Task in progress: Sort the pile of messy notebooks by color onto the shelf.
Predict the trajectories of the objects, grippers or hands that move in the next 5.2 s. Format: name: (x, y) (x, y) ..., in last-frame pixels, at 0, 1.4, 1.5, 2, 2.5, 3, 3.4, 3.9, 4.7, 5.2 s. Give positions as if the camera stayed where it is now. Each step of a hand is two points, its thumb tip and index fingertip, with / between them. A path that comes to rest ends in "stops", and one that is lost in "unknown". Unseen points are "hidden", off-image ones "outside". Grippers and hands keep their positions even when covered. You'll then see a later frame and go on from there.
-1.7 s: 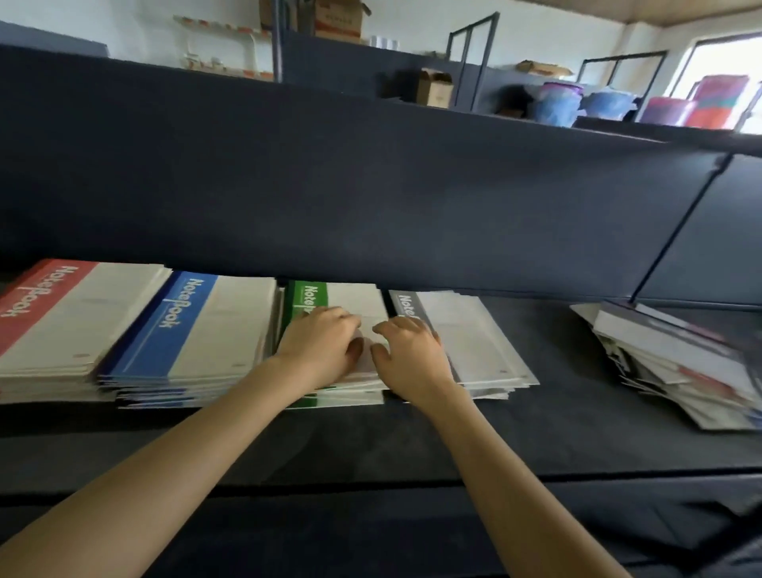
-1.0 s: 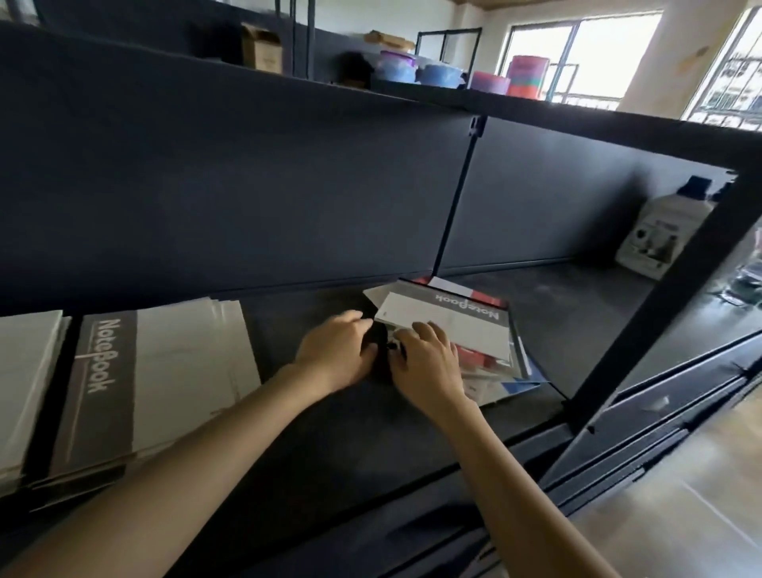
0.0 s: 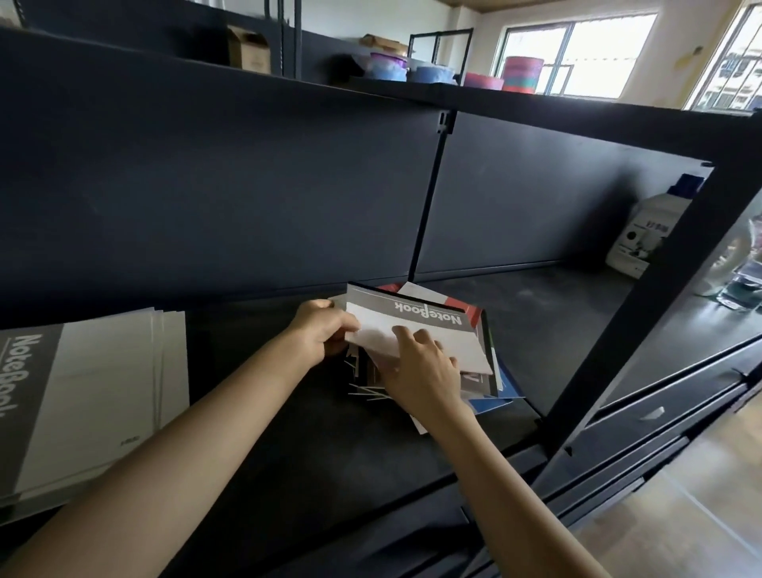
gray-striped notebook: (417, 329) (56, 394) (57, 390) (67, 400) stops
red-striped notebook: (389, 365) (389, 365) (389, 365) (389, 365) (419, 330) (438, 326) (388, 304) (209, 308) outside hidden
left hand: (357, 333)/(357, 313) (57, 475)/(79, 417) (68, 459)/(83, 425) (299, 383)/(304, 348) (378, 361)/(384, 350) (365, 379)/(364, 333) (386, 376)/(369, 312) (202, 276)/(202, 270) outside unknown
right hand: (377, 356)/(392, 327) (75, 458)/(78, 438) (87, 454)/(82, 437) (328, 369)/(326, 352) (399, 346)/(410, 343) (404, 331)/(391, 277) (371, 290)/(368, 296) (259, 327)/(251, 252) outside unknown

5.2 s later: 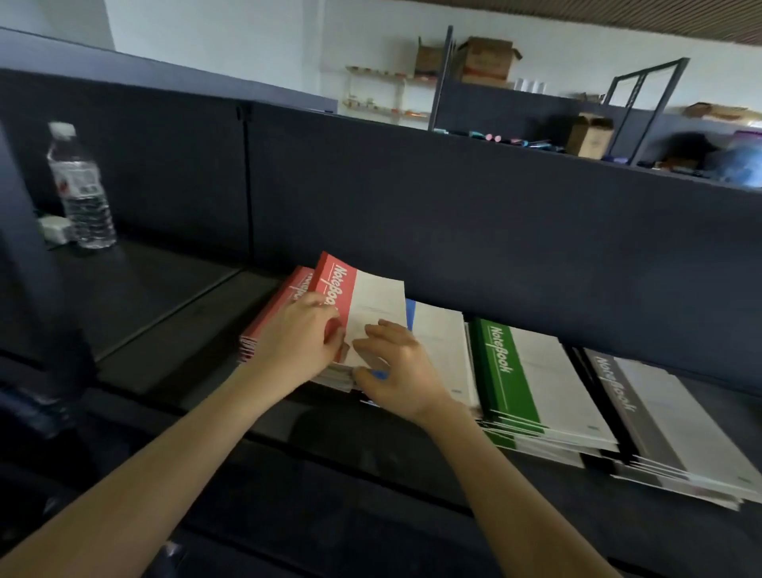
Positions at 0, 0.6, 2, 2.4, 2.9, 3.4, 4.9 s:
red-striped notebook: (355, 316) (314, 316) hidden hidden hidden (318, 320) hidden
red-striped notebook: hidden hidden outside outside (748, 373) (505, 340) (300, 315)
left hand: (346, 322)/(340, 311) (358, 328)/(356, 312) outside outside (698, 371)/(704, 341) (471, 346)/(473, 303) (294, 353)/(307, 317)
right hand: (360, 371)/(358, 354) (360, 346)/(357, 335) outside outside outside (523, 394)/(518, 369) (296, 357)/(311, 336)

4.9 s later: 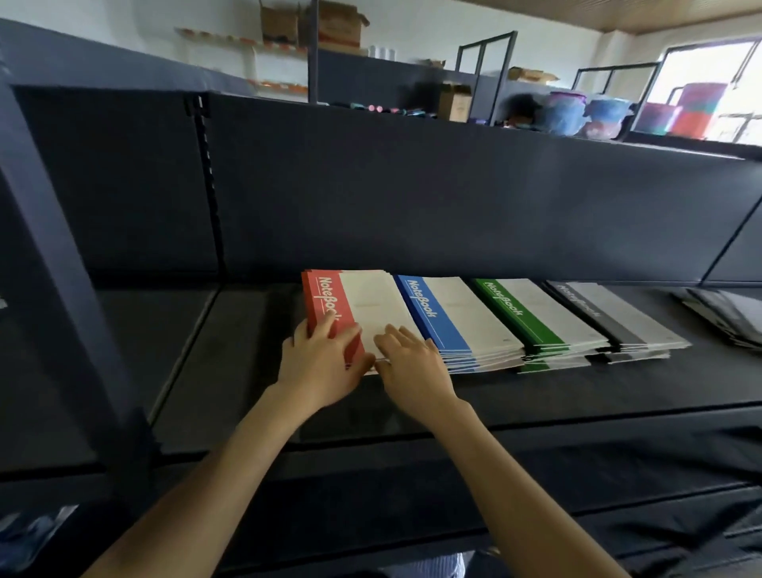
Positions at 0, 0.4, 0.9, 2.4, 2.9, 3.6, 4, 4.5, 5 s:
red-striped notebook: (355, 316) (355, 310) (351, 294) stops
gray-striped notebook: (741, 310) (741, 310) (741, 310) (741, 310) outside outside (759, 288) (708, 292) (635, 301)
left hand: (371, 352)/(358, 316) (370, 350)/(358, 322) (508, 360)/(492, 333) (746, 347)/(730, 333) (752, 338)/(736, 331) (758, 329)/(744, 327) (695, 308)/(725, 328) (706, 296)/(711, 279) (641, 310)/(623, 290)
right hand: (375, 355)/(372, 333) (388, 358)/(377, 331) (523, 382)/(524, 344) (758, 354)/(751, 335) (748, 324)/(758, 319) outside outside outside/(758, 260) (650, 313)/(630, 300)

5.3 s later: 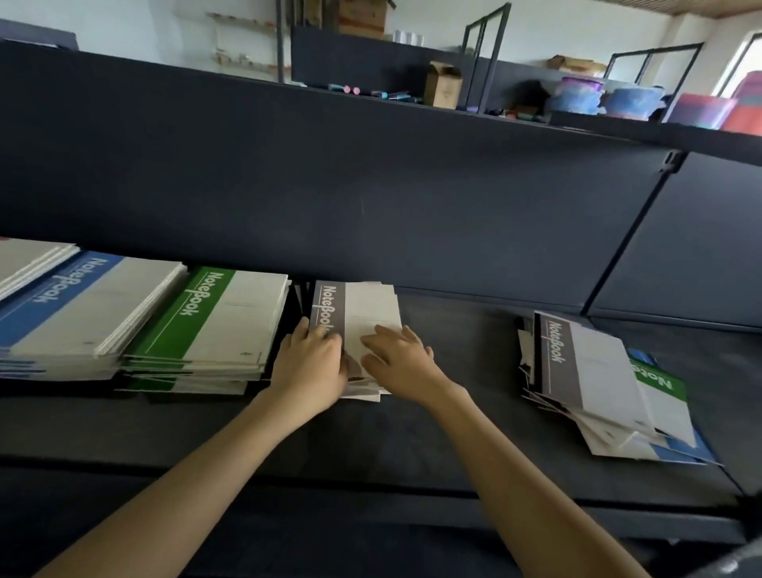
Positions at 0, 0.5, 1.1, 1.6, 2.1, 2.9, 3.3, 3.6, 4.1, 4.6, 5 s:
gray-striped notebook: (589, 372) (590, 367) (601, 357) (464, 292) (373, 325) (358, 330) stops
green-striped notebook: (664, 399) (664, 399) (664, 399) (664, 399) (664, 399) (664, 399) (611, 378) (615, 377) (583, 372) (556, 368) (437, 317)
left hand: (342, 352)/(337, 343) (487, 380)/(488, 365) (540, 357)/(549, 365) (433, 313)/(435, 293) (347, 330)/(342, 297) (457, 375)/(465, 353) (510, 387)/(514, 369) (507, 385)/(514, 367) (520, 355)/(510, 354) (509, 377)/(500, 343) (403, 357)/(400, 299)
right hand: (366, 351)/(360, 335) (519, 374)/(541, 355) (573, 359)/(573, 349) (459, 335)/(454, 324) (385, 355)/(399, 330) (484, 365)/(487, 349) (555, 376)/(567, 365) (568, 370)/(571, 362) (611, 396)/(589, 386) (629, 414)/(600, 394) (459, 378)/(459, 344)

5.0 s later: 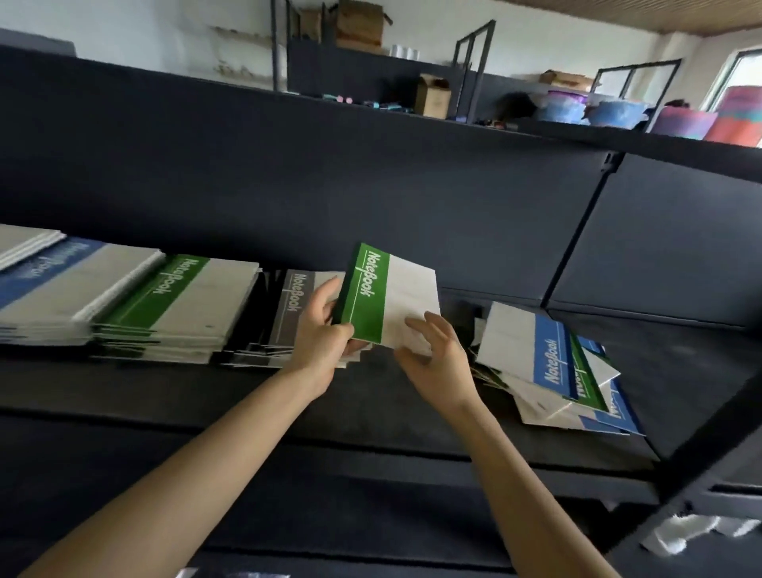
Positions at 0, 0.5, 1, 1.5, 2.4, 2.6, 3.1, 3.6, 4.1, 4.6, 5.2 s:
green-striped notebook: (388, 298) (210, 277) (188, 294) (207, 295) stops
blue-striped notebook: (526, 347) (526, 347) (526, 347) (526, 347) (532, 348) (531, 345) (494, 351) (491, 347) (463, 345) (415, 286) (164, 277)
left hand: (349, 329)/(347, 276) (169, 309)/(190, 279) (166, 318)/(172, 302) (341, 328)/(353, 306) (463, 363)/(462, 349) (458, 369)/(462, 354) (430, 327)/(453, 356) (447, 337)/(450, 338) (428, 311)/(436, 331) (371, 282)/(371, 258) (87, 277)/(103, 262)
right hand: (400, 350)/(404, 320) (215, 317)/(222, 301) (188, 313)/(200, 306) (349, 322)/(362, 321) (486, 350)/(496, 346) (500, 348)/(504, 340) (592, 361)/(573, 349) (501, 375)/(504, 359) (546, 377)/(524, 366) (441, 324)/(432, 307) (114, 306)/(139, 289)

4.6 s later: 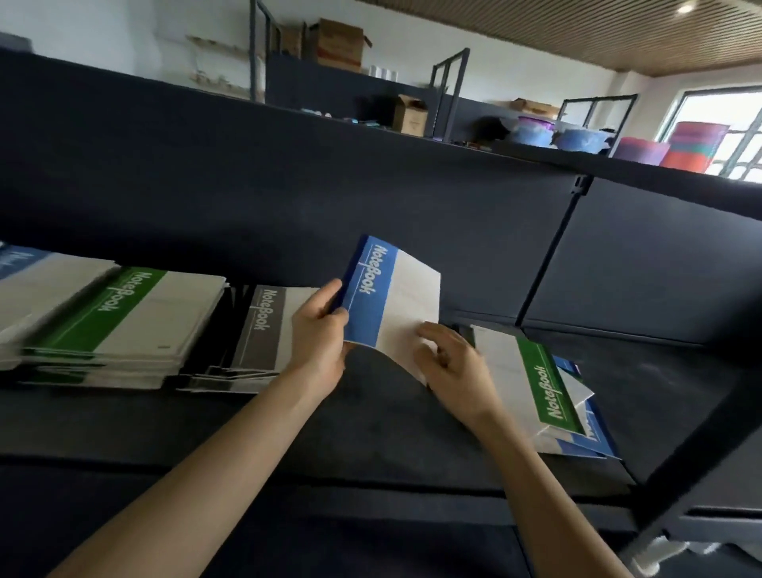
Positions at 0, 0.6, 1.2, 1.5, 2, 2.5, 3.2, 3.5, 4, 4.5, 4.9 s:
blue-striped notebook: (391, 304) (108, 291) (38, 295) (19, 297) stops
green-striped notebook: (526, 379) (526, 379) (526, 379) (526, 379) (526, 379) (514, 365) (509, 340) (402, 282) (262, 274) outside (25, 290)
left hand: (344, 300)/(344, 274) (18, 291)/(41, 274) outside (117, 303)/(140, 282) (379, 363)/(389, 338) (444, 380)/(446, 362) (418, 348)/(418, 338) (337, 270)/(388, 304) (250, 293)/(263, 253) (55, 282)/(70, 226) (106, 320)/(128, 303)
right hand: (418, 345)/(408, 327) (49, 325)/(82, 305) outside (134, 315)/(166, 298) (419, 373)/(436, 369) (469, 386)/(500, 377) (520, 361)/(516, 357) (496, 329)/(482, 325) (359, 285)/(349, 272) (98, 323)/(130, 286) (103, 332)/(139, 347)

